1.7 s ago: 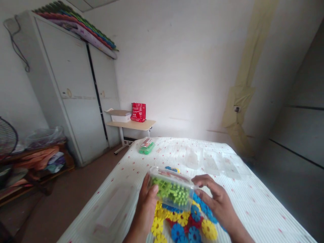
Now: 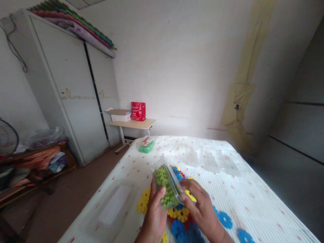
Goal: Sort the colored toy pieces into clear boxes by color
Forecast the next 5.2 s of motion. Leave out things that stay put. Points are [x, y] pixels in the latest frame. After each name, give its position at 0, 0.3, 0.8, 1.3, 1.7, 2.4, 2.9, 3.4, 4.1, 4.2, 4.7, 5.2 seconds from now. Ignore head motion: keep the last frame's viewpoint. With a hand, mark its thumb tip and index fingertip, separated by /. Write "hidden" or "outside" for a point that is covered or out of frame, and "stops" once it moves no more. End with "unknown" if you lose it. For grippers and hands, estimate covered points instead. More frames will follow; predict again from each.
clear plastic box: [166, 187] [167, 187] [171, 192] [168, 186] [169, 182] [160, 178] [152, 175] [156, 178] [159, 178] [160, 178] [173, 138] [184, 152]
clear lid with label: [174, 178] [184, 174] [194, 174] [195, 175] [195, 173] [192, 175] [177, 181] [175, 181] [166, 183] [164, 182] [152, 182] [152, 182]
left hand: [164, 187]/[157, 172] [163, 184]/[157, 170] [168, 188]/[160, 171] [171, 190]/[156, 166] [173, 194]/[155, 165] [140, 181]/[154, 167] [131, 182]/[148, 166] [134, 181]/[150, 166] [140, 181]/[147, 168] [141, 182]/[147, 168] [130, 183]/[136, 172] [128, 184]/[135, 173]
right hand: [184, 197]/[181, 192] [196, 182]/[196, 190] [205, 177]/[204, 181] [203, 179]/[203, 182] [205, 179]/[204, 181] [199, 184]/[198, 181] [181, 200]/[179, 200] [176, 202]/[172, 202] [180, 206]/[178, 189] [175, 205]/[171, 190] [178, 151]/[177, 153] [180, 159]/[178, 159]

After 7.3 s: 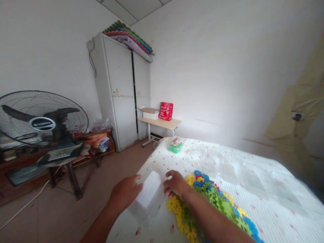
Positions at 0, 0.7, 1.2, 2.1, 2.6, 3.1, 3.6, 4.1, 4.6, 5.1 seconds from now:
clear lid with label: [149, 192] [150, 195] [145, 205] [147, 200] stops
clear plastic box: [175, 146] [175, 146] [175, 146] [174, 147] [195, 173] [216, 193] [215, 201] [212, 203] [218, 207] [219, 189]
clear lid with label: [176, 141] [176, 141] [176, 141] [176, 142] [199, 166] [225, 187] [224, 195] [223, 194] [225, 191] [236, 188]
left hand: [140, 183]/[141, 177] [143, 189]/[143, 182] [136, 196]/[139, 187] [136, 183]/[138, 177] [199, 190]/[180, 160] [221, 211]/[199, 170] [223, 213]/[195, 174] [221, 206]/[195, 174] [221, 208]/[197, 175] [222, 195]/[202, 166]
right hand: [165, 185]/[164, 176] [167, 185]/[166, 180] [165, 178]/[166, 173] [178, 147]/[178, 146] [213, 176]/[212, 177] [247, 206]/[247, 214] [241, 211]/[233, 206] [235, 210]/[230, 203] [239, 211]/[229, 202] [245, 209]/[238, 203]

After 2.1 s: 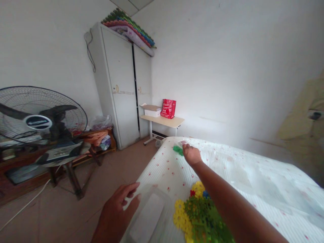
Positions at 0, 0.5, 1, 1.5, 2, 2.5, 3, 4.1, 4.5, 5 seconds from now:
clear plastic box: [180, 148] [210, 186] [242, 217] [243, 230] [234, 227] [240, 230] [241, 207] [193, 145] [189, 153] [197, 168]
clear lid with label: [181, 143] [217, 178] [258, 211] [260, 226] [251, 218] [249, 209] [263, 206] [293, 214] [295, 215] [298, 217]
left hand: [138, 195]/[140, 186] [215, 208]/[191, 170] [249, 242]/[216, 183] outside/[210, 187] [252, 240]/[209, 185] [250, 239]/[211, 186] [248, 218]/[217, 176] [198, 147]/[183, 140] [196, 158]/[179, 150] [189, 177]/[179, 155]
right hand: [185, 149]/[184, 148] [238, 196]/[235, 195] outside outside [268, 240]/[260, 230] [269, 238]/[254, 223] [277, 235]/[263, 224] [306, 242]/[289, 226] [306, 242]/[289, 228] outside/[291, 230]

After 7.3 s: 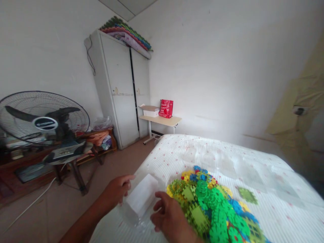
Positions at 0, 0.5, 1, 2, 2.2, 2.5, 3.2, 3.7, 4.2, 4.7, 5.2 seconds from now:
clear lid with label: [143, 196] [144, 198] [147, 191] [161, 165] stops
stack of clear lids: [141, 208] [143, 204] [147, 195] [161, 169] stops
pile of colorful toy pieces: [212, 208] [212, 208] [212, 208] [212, 208] [213, 217] [210, 217] [216, 213] [226, 210] [220, 211] [217, 214] [216, 216]
left hand: [130, 184]/[135, 177] [131, 194]/[132, 187] [133, 200]/[134, 184] [179, 228]/[174, 189] outside/[178, 195] outside/[188, 207] outside/[213, 211] outside/[235, 211] [224, 213]/[221, 210] [216, 223]/[216, 240] [193, 186]/[191, 179]
right hand: [153, 218]/[153, 196] [155, 227]/[154, 200] [143, 225]/[146, 201] [269, 214]/[265, 205] [270, 242]/[265, 216] [237, 238]/[239, 207] [237, 221]/[230, 203] [256, 215]/[252, 196] [226, 198]/[225, 180] [232, 188]/[226, 182] [239, 196]/[241, 188]

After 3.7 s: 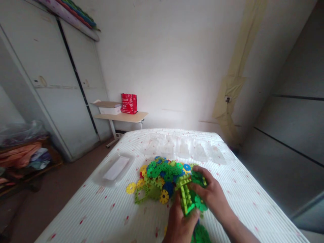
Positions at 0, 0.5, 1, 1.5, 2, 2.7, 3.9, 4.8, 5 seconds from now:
pile of colorful toy pieces: [175, 189] [169, 192] [165, 195] [168, 196] [167, 199] [162, 197] [156, 202] [160, 200] [160, 201]
left hand: [195, 208]/[183, 186] [171, 192]/[173, 190] [164, 205]/[166, 219] [147, 178]/[147, 173] [163, 174]/[159, 164] [163, 173]/[158, 163] [140, 169]/[148, 167] [161, 165]/[161, 163] [162, 164]/[162, 161]
right hand: [192, 184]/[192, 170] [172, 179]/[173, 164] [177, 168]/[175, 165] [187, 172]/[190, 165] [173, 178]/[176, 164] [163, 182]/[168, 159] [151, 184]/[150, 164] unknown

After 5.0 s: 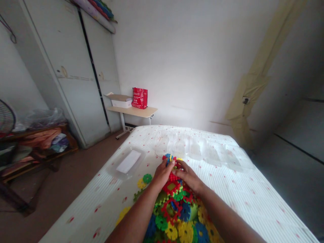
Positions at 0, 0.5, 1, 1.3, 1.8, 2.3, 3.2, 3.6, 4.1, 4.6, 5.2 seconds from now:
pile of colorful toy pieces: [174, 202] [174, 210] [171, 213] [173, 212] [174, 208] [191, 201] [185, 197] [185, 194] [179, 190] [178, 186] [179, 186]
left hand: [175, 164]/[175, 160] [174, 167]/[179, 164] [170, 186]/[171, 191] outside/[159, 195] [157, 232]/[161, 201] [194, 231]/[194, 199] [160, 184]/[159, 171] [172, 194]/[171, 181] [167, 162]/[170, 159] [171, 161]/[174, 156] [175, 163]/[174, 161]
right hand: [174, 171]/[174, 161] [182, 192]/[180, 172] outside/[184, 234] outside [194, 225]/[181, 205] [218, 198]/[211, 179] unknown

